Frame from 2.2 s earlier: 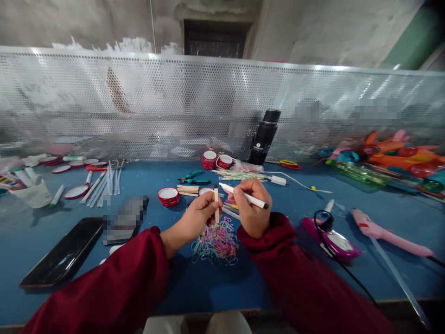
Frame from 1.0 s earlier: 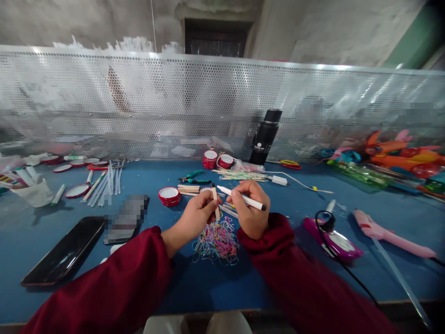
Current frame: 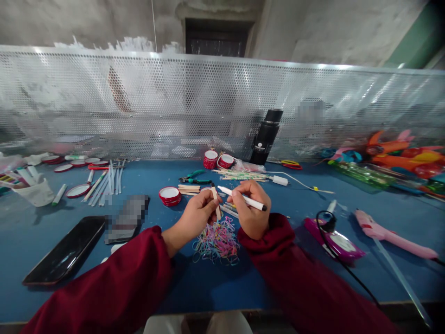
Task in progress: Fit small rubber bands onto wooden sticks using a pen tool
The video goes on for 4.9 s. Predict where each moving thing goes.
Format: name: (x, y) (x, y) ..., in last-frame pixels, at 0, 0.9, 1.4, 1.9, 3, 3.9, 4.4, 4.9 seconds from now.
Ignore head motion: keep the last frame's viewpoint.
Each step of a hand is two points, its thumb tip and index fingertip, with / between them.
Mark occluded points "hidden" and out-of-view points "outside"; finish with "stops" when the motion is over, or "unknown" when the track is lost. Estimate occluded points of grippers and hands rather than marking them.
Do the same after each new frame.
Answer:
white marker with black end: (243, 198) (240, 198) (241, 198) (243, 197) (240, 189) stops
left hand: (223, 197)/(220, 204) (224, 200)/(219, 207) (223, 199)/(219, 206) (223, 199)/(219, 206) (222, 200)/(220, 214) (222, 200)/(218, 212) stops
right hand: (234, 192)/(235, 197) (232, 191)/(233, 198) (234, 192)/(234, 198) (234, 190)/(235, 195) (220, 192)/(230, 185) (221, 193)/(227, 186) stops

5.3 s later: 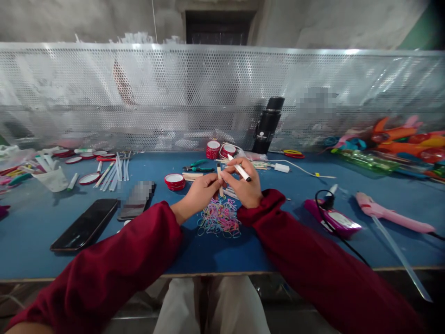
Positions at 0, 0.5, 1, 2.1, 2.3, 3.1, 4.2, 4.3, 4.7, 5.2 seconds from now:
right hand: (222, 172)/(229, 166) (223, 172)/(230, 165) (222, 172)/(228, 166) (236, 169)/(233, 168) (238, 168)/(236, 173) stops

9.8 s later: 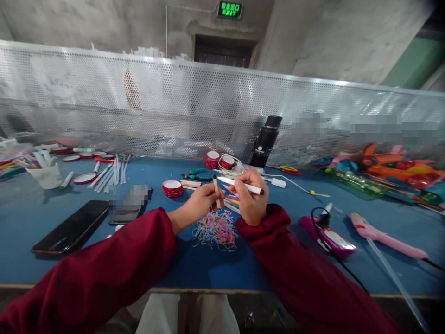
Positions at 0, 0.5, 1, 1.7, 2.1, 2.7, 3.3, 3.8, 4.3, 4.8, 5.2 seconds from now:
short wooden stick: (217, 193) (217, 193) (216, 193) (217, 193) (217, 194) (217, 194) (218, 192) (220, 188) (202, 179) (196, 176) (202, 177)
white marker with black end: (241, 185) (242, 185) (241, 184) (243, 184) (240, 185) (239, 185) (244, 179) (241, 177) (258, 172) (238, 178) (230, 184)
left hand: (222, 193)/(223, 199) (223, 193)/(223, 199) (223, 193)/(223, 200) (223, 193)/(223, 200) (224, 194)/(223, 200) (224, 193)/(223, 200) (224, 192)/(225, 199) (226, 188)/(223, 201) (211, 181)/(214, 181) (205, 181)/(205, 180) (213, 180)/(212, 184)
right hand: (238, 179)/(235, 185) (238, 179)/(236, 185) (238, 179)/(236, 184) (239, 178)/(237, 184) (238, 179)/(235, 184) (237, 180)/(234, 185) (243, 174)/(239, 175) (222, 182)/(230, 178) (251, 167)/(245, 173) (230, 185)/(229, 179) (226, 190)/(224, 187)

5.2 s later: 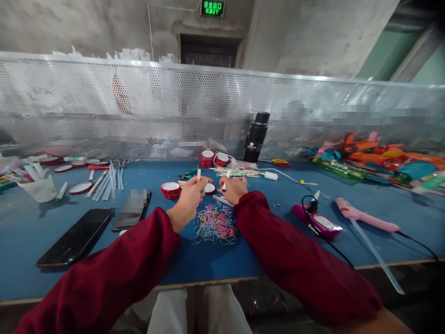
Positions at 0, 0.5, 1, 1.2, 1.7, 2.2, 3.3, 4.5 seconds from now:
short wooden stick: (199, 177) (198, 177) (193, 174) (188, 172) (193, 172) (194, 173) (198, 176) (189, 173)
white marker with black end: (226, 181) (234, 173) (238, 174) (233, 182) (227, 183) (229, 183) (232, 186) hidden
small white marker cap: hidden (212, 177) (207, 175) (207, 175) (208, 176) (210, 176) (226, 183) hidden
yellow marker: (231, 196) (231, 196) (231, 196) (231, 196) (231, 196) (231, 196) (231, 196) (217, 185)
left hand: (210, 179)/(209, 183) (216, 178)/(211, 178) (208, 170)/(202, 177) (199, 166)/(193, 179) (207, 172)/(204, 177) (207, 172)/(206, 175) (206, 176)/(211, 180) (206, 172)/(204, 176)
right hand: (223, 187)/(221, 185) (217, 179)/(223, 175) (242, 173)/(229, 166) (233, 181)/(228, 176) (224, 182)/(222, 181) (226, 181)/(223, 181) (236, 188)/(233, 185) (215, 186)/(214, 185)

